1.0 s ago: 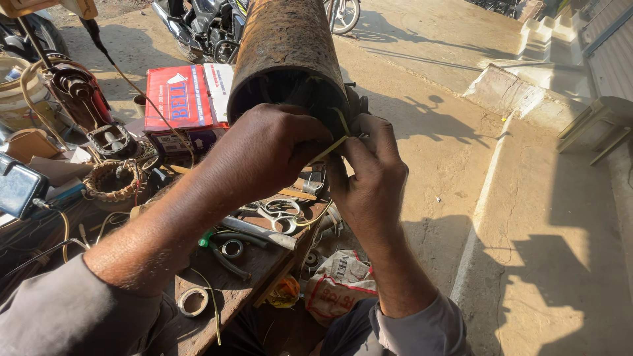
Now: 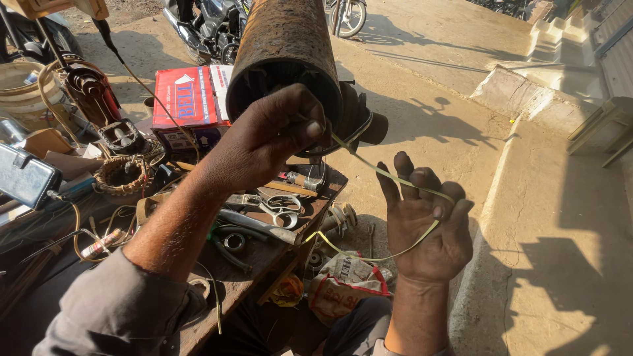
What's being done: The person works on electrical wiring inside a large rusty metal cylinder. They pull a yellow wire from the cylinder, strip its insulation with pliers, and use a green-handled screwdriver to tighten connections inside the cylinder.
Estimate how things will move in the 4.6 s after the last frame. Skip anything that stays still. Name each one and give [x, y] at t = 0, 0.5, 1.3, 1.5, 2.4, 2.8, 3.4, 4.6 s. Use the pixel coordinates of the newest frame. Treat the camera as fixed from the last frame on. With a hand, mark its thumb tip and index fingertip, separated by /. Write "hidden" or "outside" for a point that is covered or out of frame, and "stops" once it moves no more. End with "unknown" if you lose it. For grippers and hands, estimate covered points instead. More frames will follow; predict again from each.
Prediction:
thin yellow wire: [435, 194] [372, 248] [355, 260] [358, 244] [357, 237] [323, 129] [326, 127] [462, 238]
left hand: [320, 126]/[314, 125] [291, 94]/[291, 98] [300, 75]/[292, 67] [299, 73]/[290, 65] [322, 146]/[328, 148] [298, 175]/[304, 166] [295, 143]/[293, 126] [295, 121]/[291, 117]
right hand: [466, 204]/[440, 221] [400, 271]/[376, 258] [379, 277]/[373, 289] [385, 283]/[378, 297] [353, 253]/[354, 248] [320, 157]/[306, 131] [319, 136]/[322, 128] [494, 259]/[433, 258]

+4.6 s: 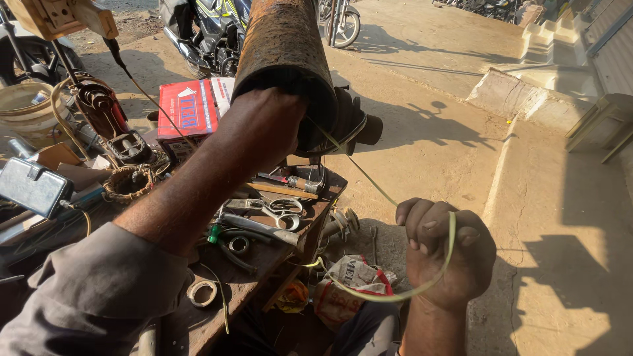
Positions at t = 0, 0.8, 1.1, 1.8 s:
thin yellow wire: [452, 222] [346, 202] [340, 214] [299, 233]
left hand: [293, 124]/[290, 121] [292, 86]/[293, 76] [294, 86]/[290, 79] [298, 131]/[297, 130]
right hand: [479, 237]/[425, 239] [355, 194]/[342, 212] [355, 218]/[341, 222] [290, 253]/[286, 257]

